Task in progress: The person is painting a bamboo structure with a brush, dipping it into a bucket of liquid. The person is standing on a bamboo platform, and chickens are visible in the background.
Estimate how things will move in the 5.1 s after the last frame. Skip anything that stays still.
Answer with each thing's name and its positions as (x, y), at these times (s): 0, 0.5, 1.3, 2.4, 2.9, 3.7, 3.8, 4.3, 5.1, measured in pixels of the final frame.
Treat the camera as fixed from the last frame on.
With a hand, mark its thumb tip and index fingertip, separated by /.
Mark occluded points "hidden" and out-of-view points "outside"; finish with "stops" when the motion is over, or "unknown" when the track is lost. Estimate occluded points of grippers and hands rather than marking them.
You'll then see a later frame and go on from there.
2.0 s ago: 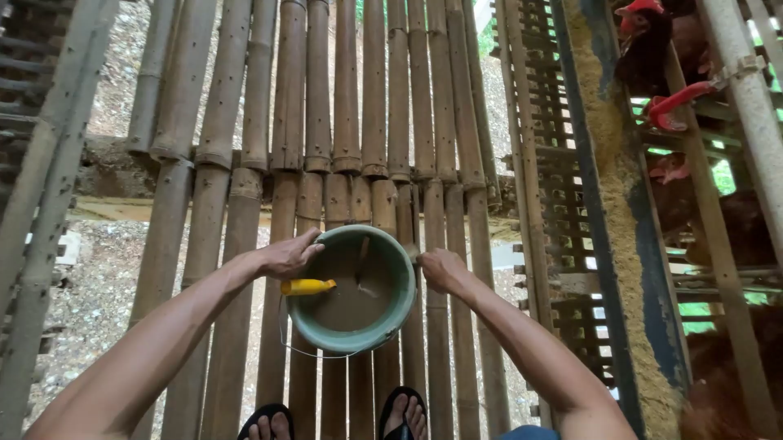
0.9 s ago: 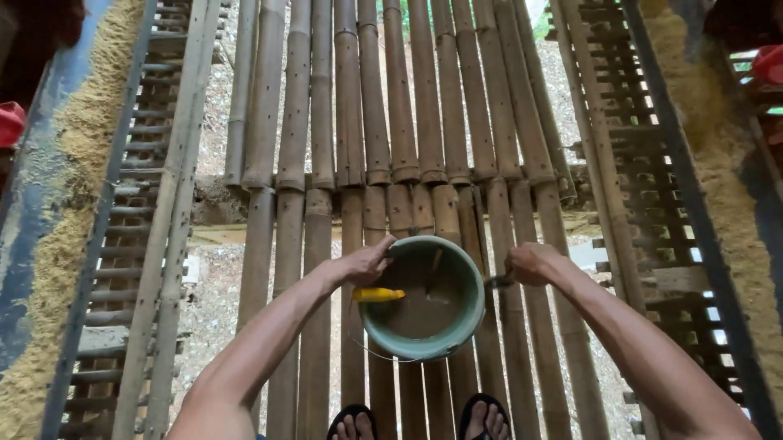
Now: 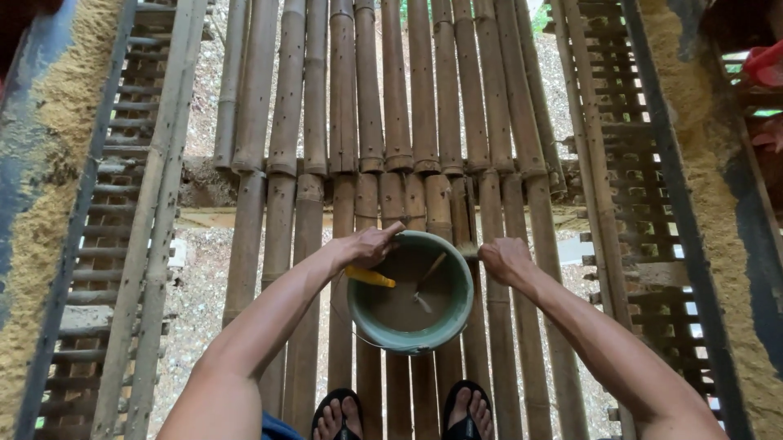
green plastic bucket: (410, 292) (410, 293) (415, 282) (415, 274) (418, 270) stops
paintbrush: (472, 252) (470, 205) (479, 286) (523, 221) (496, 225) (500, 181) (500, 197) (506, 251) (513, 170)
left hand: (398, 248)/(398, 242) (390, 249)/(395, 241) (414, 230)/(430, 220) (389, 236)/(396, 231) (381, 235)/(389, 225) (385, 233)/(388, 223) stops
right hand: (490, 257)/(487, 266) (487, 229)/(475, 219) (512, 297)/(499, 293) (542, 229)/(537, 222) (505, 242)/(504, 245) (513, 193)/(508, 200) (508, 202)/(505, 212) (523, 251)/(516, 250) (526, 181)/(517, 190)

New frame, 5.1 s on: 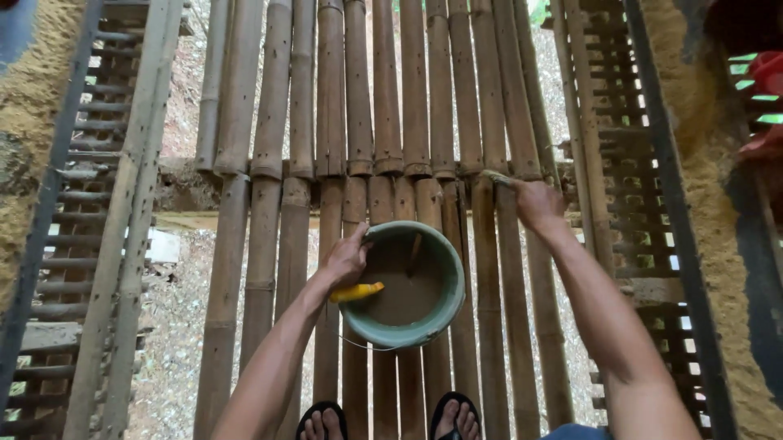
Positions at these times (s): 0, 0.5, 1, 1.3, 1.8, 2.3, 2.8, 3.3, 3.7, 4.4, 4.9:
green plastic bucket: (401, 284) (401, 282) (402, 282) (401, 283) (401, 286) (407, 305) (428, 311) (423, 311) (426, 312) stops
paintbrush: (503, 180) (489, 201) (495, 307) (493, 275) (493, 234) (496, 296) (495, 247) (442, 293) (518, 267) (515, 264) (512, 215)
left hand: (369, 248)/(372, 238) (370, 248)/(374, 238) (377, 251)/(377, 239) (375, 251)/(375, 242) (377, 248)/(372, 250) (376, 271)/(376, 273) (412, 267)/(412, 265) (418, 259)/(409, 262) (420, 264)/(409, 268) (417, 259)/(405, 264) (417, 258)/(406, 263)
right hand: (515, 193)/(507, 201) (504, 220)/(504, 224) (518, 305)/(521, 307) (509, 272)/(507, 273) (509, 238)/(506, 240) (516, 289)/(513, 291) (526, 264)/(518, 257) (470, 301)/(475, 311) (550, 270)/(535, 261) (522, 257)/(522, 257) (518, 236)/(520, 239)

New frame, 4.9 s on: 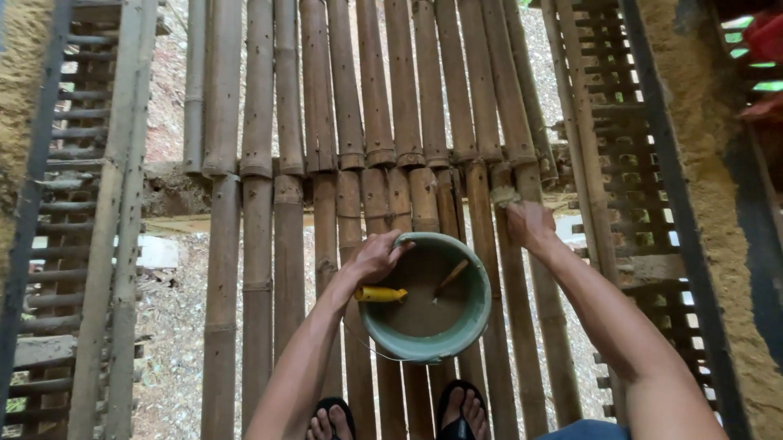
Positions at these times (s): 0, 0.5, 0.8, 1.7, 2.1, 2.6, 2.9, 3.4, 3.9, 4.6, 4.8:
green plastic bucket: (425, 296) (423, 296) (424, 295) (427, 297) (441, 295) (442, 298) (440, 304) (441, 297) stops
paintbrush: (507, 200) (516, 274) (507, 178) (524, 174) (524, 231) (528, 198) (529, 190) (529, 177) (530, 184) (532, 194) (537, 242)
right hand: (514, 221)/(516, 224) (525, 244)/(529, 244) (515, 198)/(517, 201) (528, 194)/(526, 195) (545, 230)/(539, 232) (525, 218)/(527, 224) (516, 270)/(525, 260) (531, 189)/(531, 198) (532, 262)/(533, 264) (537, 205)/(542, 212) (542, 242)/(544, 243)

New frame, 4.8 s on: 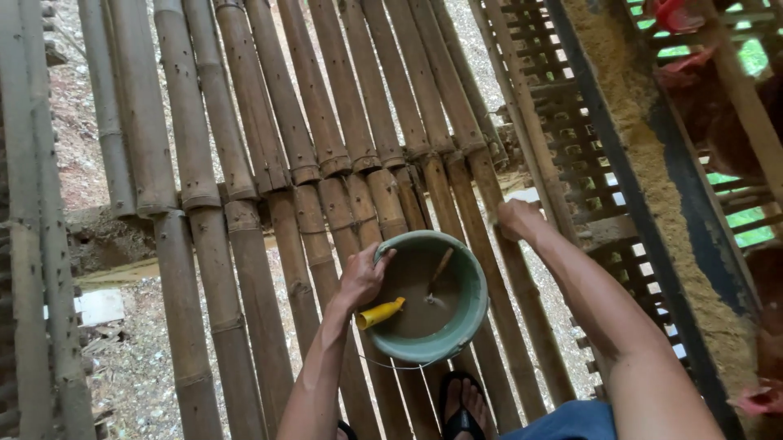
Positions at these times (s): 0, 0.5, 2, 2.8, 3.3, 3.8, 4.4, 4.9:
green plastic bucket: (422, 297) (422, 299) (403, 303) (374, 324) (371, 338) (382, 357) (386, 374) (383, 374)
paintbrush: (499, 224) hidden (431, 261) (444, 253) (390, 182) (434, 293) (388, 189) (392, 188)
left hand: (395, 252)/(386, 264) (397, 254)/(390, 264) (367, 272)/(363, 279) (342, 287)/(343, 290) (339, 296)/(338, 299) (355, 313)/(353, 314) (363, 326)/(353, 331) (349, 335)/(335, 329)
right hand: (504, 223)/(506, 223) (498, 218)/(502, 217) (458, 262)/(454, 259) (462, 247)/(450, 248) (413, 195)/(408, 191) (433, 308)/(436, 300) (404, 210)/(398, 206) (412, 204)/(410, 201)

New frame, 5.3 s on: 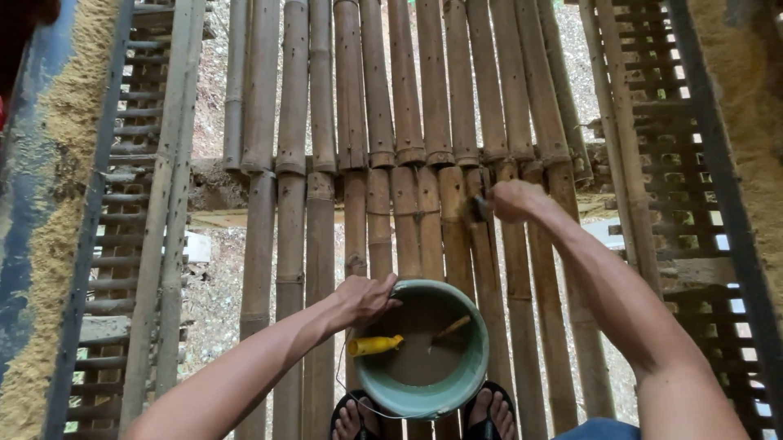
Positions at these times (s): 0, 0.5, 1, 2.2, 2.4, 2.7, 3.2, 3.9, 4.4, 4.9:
paintbrush: (478, 209) (481, 271) (458, 166) (459, 243) (479, 282) (481, 264) (469, 268) (440, 314) (445, 299) (459, 286)
left hand: (395, 304)/(385, 293) (398, 303)/(389, 293) (394, 303)/(387, 293) (394, 304)/(389, 293) (393, 304)/(389, 294) (395, 306)/(389, 297) (394, 306)/(389, 297) (393, 305)/(389, 299) (386, 307)/(387, 296) (377, 316)/(379, 302)
right hand: (494, 210)/(492, 211) (492, 252)/(483, 242) (473, 182)/(473, 181) (478, 255)/(480, 255) (506, 284)/(506, 288) (502, 276)/(498, 272) (501, 278)/(495, 273) (469, 321)/(473, 319) (473, 317)/(476, 318) (500, 288)/(498, 285)

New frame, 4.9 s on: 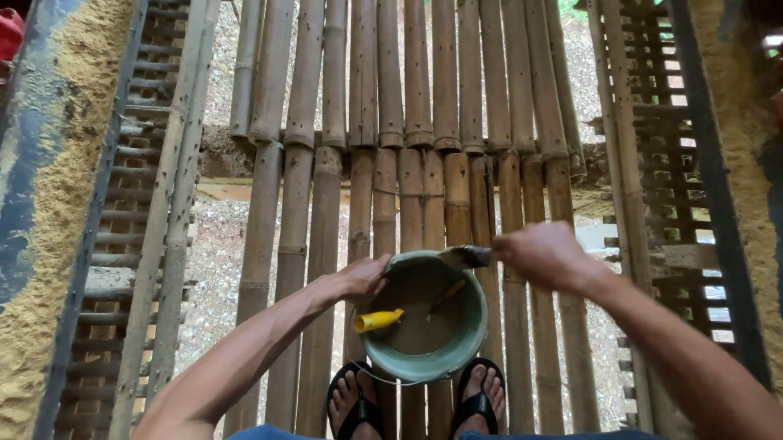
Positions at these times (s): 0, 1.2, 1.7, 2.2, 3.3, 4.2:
green plastic bucket: (422, 315) (406, 330) stops
paintbrush: (471, 257) (440, 200) (437, 178) (442, 203) (439, 221) (435, 173)
left hand: (385, 287)/(387, 274) (368, 298)/(363, 294) stops
right hand: (510, 258)/(507, 257) (462, 202)/(464, 209) (456, 189)/(460, 191) (464, 219)/(465, 222) (461, 218)/(465, 216) (456, 178)/(459, 185)

